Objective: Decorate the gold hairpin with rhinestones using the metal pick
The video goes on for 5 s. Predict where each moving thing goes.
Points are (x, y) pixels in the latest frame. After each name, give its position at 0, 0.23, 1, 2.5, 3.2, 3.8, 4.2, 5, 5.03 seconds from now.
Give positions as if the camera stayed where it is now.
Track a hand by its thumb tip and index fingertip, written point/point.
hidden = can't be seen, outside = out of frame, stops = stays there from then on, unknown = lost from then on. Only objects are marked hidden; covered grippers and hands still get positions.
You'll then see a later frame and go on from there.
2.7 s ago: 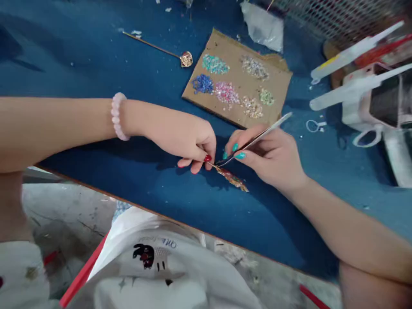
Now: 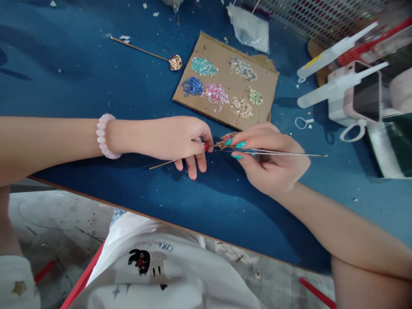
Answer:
gold hairpin with jeweled leaf-shaped head: (220, 145) (221, 146) (220, 145) (220, 144) (220, 146) (220, 142) (220, 144) (217, 165) (217, 165)
metal pick (curved tweezers): (272, 153) (275, 150) (275, 151) (274, 150) (274, 157) (273, 154) (271, 158) (256, 145) (256, 145)
left hand: (202, 148)/(212, 156) (204, 149)/(212, 158) (204, 150)/(214, 158) (202, 150)/(213, 159) (202, 152)/(213, 162) (205, 153)/(211, 161) (204, 152)/(212, 162) (202, 149)/(197, 158) (203, 149)/(197, 158)
right hand: (227, 156)/(237, 150) (231, 151)/(237, 148) (231, 152)/(234, 150) (232, 149)/(234, 151) (234, 152)/(236, 157) (228, 152)/(232, 152) (231, 154)/(233, 160) (224, 157)/(227, 154) (223, 157)/(227, 154)

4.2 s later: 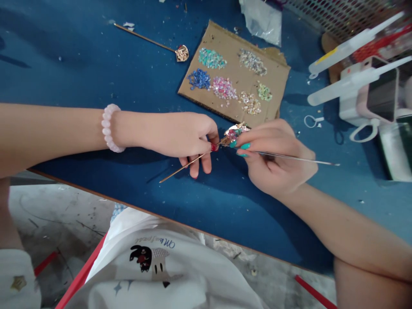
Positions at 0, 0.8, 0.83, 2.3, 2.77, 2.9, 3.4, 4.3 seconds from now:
gold hairpin with jeweled leaf-shaped head: (226, 140) (223, 162) (223, 162) (224, 163) (223, 170) (224, 169) (228, 169) (231, 162)
metal pick (curved tweezers): (282, 155) (266, 142) (266, 142) (267, 142) (258, 142) (260, 140) (262, 142) (265, 138)
left hand: (210, 148)/(217, 159) (208, 145)/(201, 154) (208, 145)/(201, 154) (207, 148)/(205, 154) (210, 149)/(206, 156) (212, 148)/(208, 156) (216, 145)/(215, 154) (216, 141)/(214, 149)
right hand: (238, 151)/(240, 156) (230, 154)/(234, 151) (229, 154)/(234, 151) (231, 151)/(233, 153) (229, 154)/(237, 149) (231, 153)/(238, 148) (232, 154)/(241, 150) (237, 150)/(244, 147)

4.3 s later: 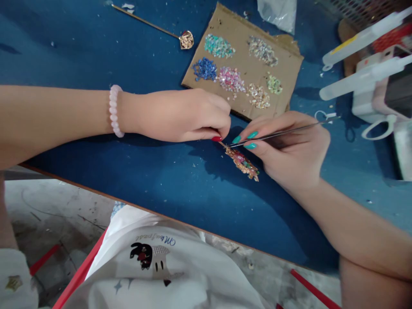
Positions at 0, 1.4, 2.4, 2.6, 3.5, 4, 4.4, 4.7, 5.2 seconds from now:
gold hairpin with jeweled leaf-shaped head: (237, 159) (233, 159) (232, 160) (231, 160) (231, 160) (230, 161) stops

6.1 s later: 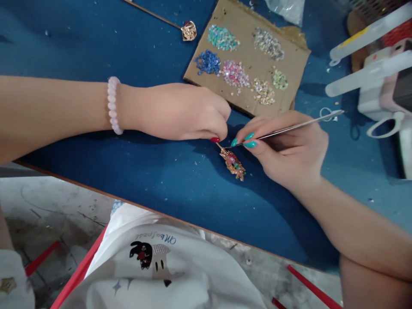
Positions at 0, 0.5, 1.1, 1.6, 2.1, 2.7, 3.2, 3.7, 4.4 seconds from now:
gold hairpin with jeweled leaf-shaped head: (230, 160) (230, 160) (214, 173) (213, 171) (211, 171) (241, 137) (301, 76) (354, 68) (322, 80)
metal pick (curved tweezers): (285, 130) (286, 128) (280, 124) (275, 131) (258, 134) (325, 118) outside (384, 143) (362, 140)
left hand: (219, 138)/(211, 142) (220, 137)/(210, 142) (214, 144)/(207, 161) (207, 145)/(209, 149) (213, 138)/(208, 152) (220, 132)/(215, 131) (300, 95)/(281, 108) (301, 125)/(317, 117) (297, 119)/(293, 122)
right hand: (243, 144)/(253, 142) (243, 144)/(250, 142) (267, 135)/(265, 129) (251, 148)/(252, 138) (239, 150)/(234, 144) (296, 120)/(282, 120) outside/(411, 76) (351, 122)/(353, 128) (328, 124)/(318, 129)

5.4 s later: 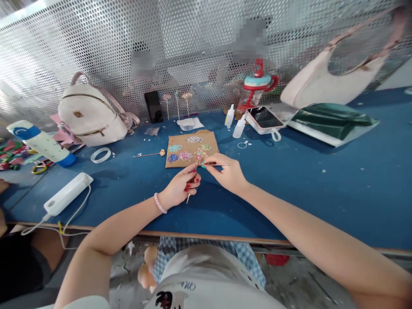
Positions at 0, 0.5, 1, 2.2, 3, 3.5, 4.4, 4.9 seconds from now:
metal pick (curved tweezers): (215, 165) (214, 165) (216, 164) (218, 159) (221, 158) (217, 163) stops

